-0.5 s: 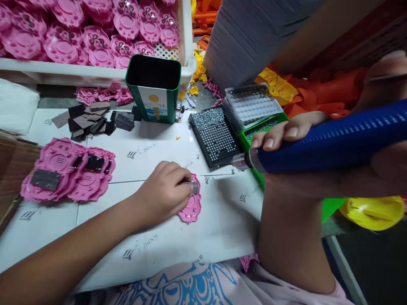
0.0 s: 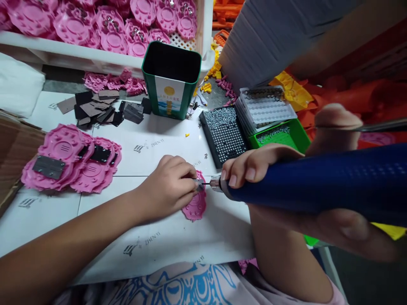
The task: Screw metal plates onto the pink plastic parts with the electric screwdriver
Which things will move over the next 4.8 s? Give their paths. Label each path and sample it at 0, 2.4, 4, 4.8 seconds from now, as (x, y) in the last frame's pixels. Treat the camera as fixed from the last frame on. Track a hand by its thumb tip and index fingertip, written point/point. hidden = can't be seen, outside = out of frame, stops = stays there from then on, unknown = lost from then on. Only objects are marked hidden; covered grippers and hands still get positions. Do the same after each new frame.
pink plastic part with metal plate: (195, 197) (195, 198) (188, 202) (188, 202)
left hand: (197, 186)/(193, 192) (189, 190)/(199, 184) (174, 203)/(178, 188) unknown

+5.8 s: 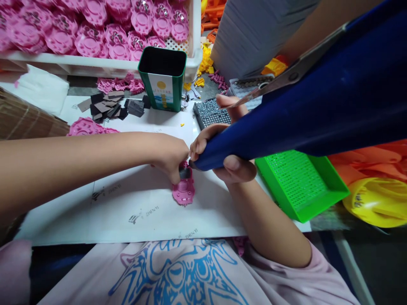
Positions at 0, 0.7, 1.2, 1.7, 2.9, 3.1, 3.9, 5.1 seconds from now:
blue electric screwdriver: (315, 103) hidden hidden outside (303, 98) (277, 102) (267, 103) (339, 81)
pink plastic part with metal plate: (183, 184) (181, 183) (189, 175) (195, 168) (194, 164) stops
right hand: (222, 160)/(205, 150) (307, 151)/(293, 66) (330, 86)/(292, 104) (302, 93)/(272, 108) (328, 109)/(325, 48) (278, 124)/(265, 68) (263, 123)/(265, 76) (309, 95)/(291, 91)

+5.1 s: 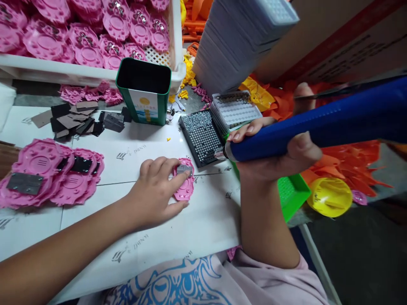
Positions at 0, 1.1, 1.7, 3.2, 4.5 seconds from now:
blue electric screwdriver: (321, 123) (313, 123) (273, 147) (298, 132) (294, 129)
left hand: (183, 198)/(188, 174) (175, 190)/(189, 185) (185, 188)/(191, 183) stops
right hand: (296, 130)/(280, 124) (281, 136)/(261, 134) (285, 169)/(262, 105) (296, 138)/(296, 99) (276, 143)/(282, 103)

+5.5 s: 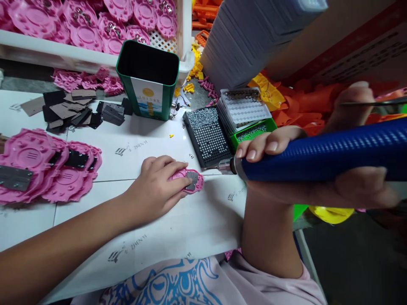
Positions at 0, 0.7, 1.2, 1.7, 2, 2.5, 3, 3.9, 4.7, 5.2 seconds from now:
blue electric screwdriver: (328, 155) (298, 151) (301, 164) (318, 170) (357, 170) hidden outside outside hidden hidden
pink plastic part with metal plate: (188, 180) (186, 179) (187, 181) (178, 186) (100, 168) (97, 171) stops
left hand: (184, 188)/(189, 182) (185, 187)/(189, 181) (185, 189)/(187, 183) (173, 192)/(181, 174) (117, 174)/(103, 149) (101, 127)/(75, 99) (120, 23)/(108, 2) (112, 3)/outside (146, 197)/(153, 197) (127, 151)/(127, 152)
right hand: (375, 166)/(362, 99) (287, 178)/(291, 116) (280, 193)/(272, 119) unknown

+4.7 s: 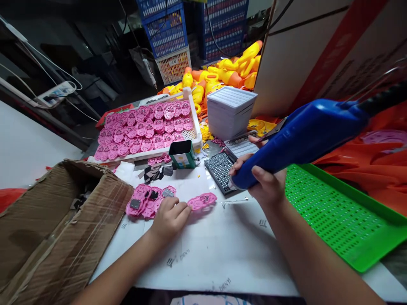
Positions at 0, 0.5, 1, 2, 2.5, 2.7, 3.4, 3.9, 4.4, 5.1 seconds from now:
blue electric screwdriver: (299, 141) (299, 138) (302, 136) (309, 130) (306, 128) (300, 130) (287, 137) (281, 140) (276, 144) (275, 145)
pink plastic part: (202, 202) (203, 205) (203, 205) (203, 205) (203, 205) (203, 205) (207, 207) stops
dark gray metal plate: hidden hidden (169, 168) (206, 201) (202, 203) (203, 207) (205, 203) (209, 204) stops
left hand: (187, 209)/(191, 211) (178, 187)/(178, 188) (169, 174)/(169, 174) (205, 196)/(205, 195) (205, 204)/(201, 202) (206, 214)/(204, 206) (207, 210)/(208, 203) (211, 212)/(213, 207) (211, 209)/(212, 206) (210, 208)/(212, 207)
right hand: (252, 167)/(246, 161) (251, 166)/(245, 151) (252, 165)/(247, 159) (251, 163)/(247, 140) (250, 165)/(245, 145) (248, 164)/(244, 153) (247, 164)/(245, 159) (245, 164)/(246, 139) (245, 164)/(245, 137) (248, 162)/(246, 157)

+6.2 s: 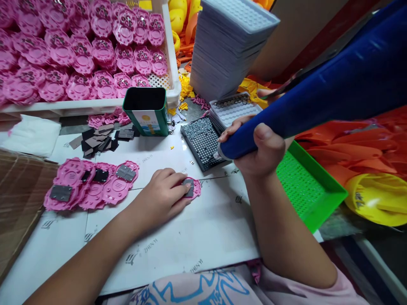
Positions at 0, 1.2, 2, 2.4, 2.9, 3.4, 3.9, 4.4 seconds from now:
blue electric screwdriver: (321, 91) (237, 152) (226, 157) (226, 163) (239, 153) (283, 121) (273, 122) (272, 136)
pink plastic part: (188, 189) (191, 191) (191, 192) (192, 192) (191, 192) (189, 202) (190, 204) (189, 200)
dark gray metal plate: (188, 188) (193, 190) (193, 190) (194, 190) (193, 192) (192, 201) (191, 194) (188, 190)
left hand: (190, 196)/(189, 191) (193, 197)/(190, 196) (192, 197)/(190, 197) (192, 196)/(191, 197) (193, 200)/(189, 199) (186, 209)/(198, 194) (190, 197)/(187, 189) (188, 192)/(188, 185)
right hand: (254, 125)/(243, 128) (260, 156)/(229, 117) (239, 167)/(221, 122) (231, 177)/(218, 129) (257, 170)/(230, 118) (269, 128)/(251, 133) (253, 128)/(245, 137) (295, 125)/(275, 97)

